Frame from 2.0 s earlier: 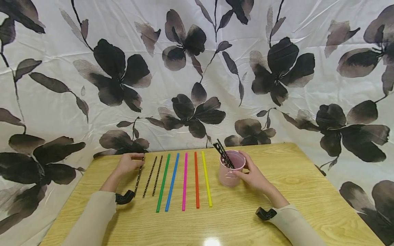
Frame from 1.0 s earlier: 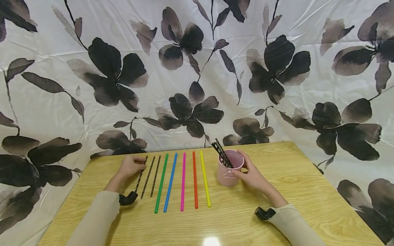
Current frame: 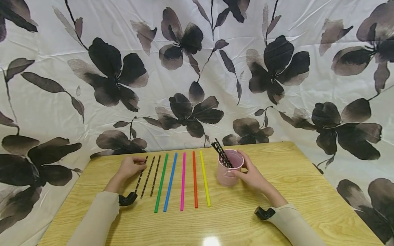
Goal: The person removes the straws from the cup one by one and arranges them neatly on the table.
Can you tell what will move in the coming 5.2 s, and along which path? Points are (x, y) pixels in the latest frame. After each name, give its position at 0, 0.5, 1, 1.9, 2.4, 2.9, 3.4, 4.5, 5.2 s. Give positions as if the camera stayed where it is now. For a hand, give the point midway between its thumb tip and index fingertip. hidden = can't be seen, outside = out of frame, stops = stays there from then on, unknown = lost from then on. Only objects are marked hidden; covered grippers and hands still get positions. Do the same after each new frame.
black straw with gold pattern: hidden hidden hidden hidden (221, 157) (219, 156) (207, 146) (146, 159) (128, 169)
left hand: (142, 162) (140, 158) (169, 155) (219, 162) (213, 157) (211, 154) (192, 135) (142, 142) (128, 152)

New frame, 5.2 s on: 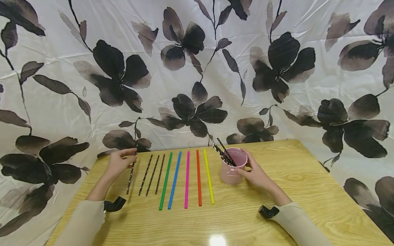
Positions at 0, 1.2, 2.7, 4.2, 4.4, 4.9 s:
black straw with gold pattern: (132, 169) (136, 173) (139, 177) (139, 181) stops
left hand: (133, 152) (136, 160) (139, 164) (144, 160) (160, 161) (201, 165)

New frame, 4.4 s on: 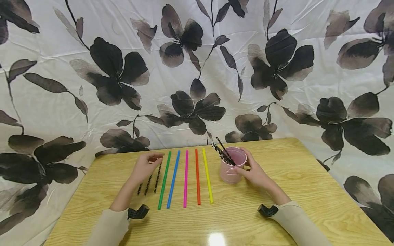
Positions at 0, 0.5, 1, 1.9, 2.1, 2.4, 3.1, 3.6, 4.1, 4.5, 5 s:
black straw with shiny spots: hidden hidden (223, 155) (218, 151) (212, 149) (195, 150) (152, 154) (128, 169) (123, 173) stops
left hand: (159, 156) (198, 161) (216, 159) (204, 145) (197, 142) (183, 140) (145, 139) (124, 145) (118, 152) (120, 155) (125, 156)

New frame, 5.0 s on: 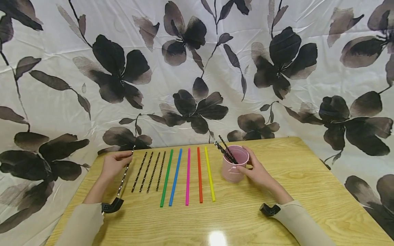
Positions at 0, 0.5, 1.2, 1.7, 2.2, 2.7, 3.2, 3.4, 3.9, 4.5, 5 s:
black straw with shiny spots: (126, 172) (129, 174) (133, 172) (135, 169) (136, 170) stops
left hand: (127, 154) (131, 158) (135, 158) (136, 157) (137, 158) (137, 158) (136, 160) (136, 160) (134, 159) (157, 151) (190, 153)

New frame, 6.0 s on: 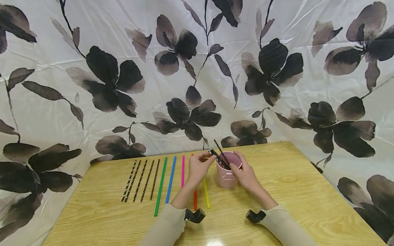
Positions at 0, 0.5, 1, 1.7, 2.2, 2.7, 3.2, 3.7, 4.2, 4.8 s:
black and white striped straw: (217, 156) (214, 156) (182, 150) (134, 195) (130, 221) (139, 229) (140, 234) stops
left hand: (209, 155) (201, 150) (170, 138) (135, 169) (134, 191) (142, 203) (143, 210) stops

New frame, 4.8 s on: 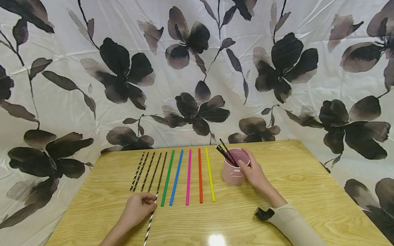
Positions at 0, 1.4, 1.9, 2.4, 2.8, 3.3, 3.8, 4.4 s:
black and white striped straw: (150, 223) hidden (156, 216) stops
plain black straw: hidden hidden (226, 156) (227, 156) (224, 153) (202, 143) (169, 157) (144, 189)
left hand: (152, 200) (205, 154) (214, 152) (217, 151) (211, 146) (189, 132) (155, 138) (142, 161)

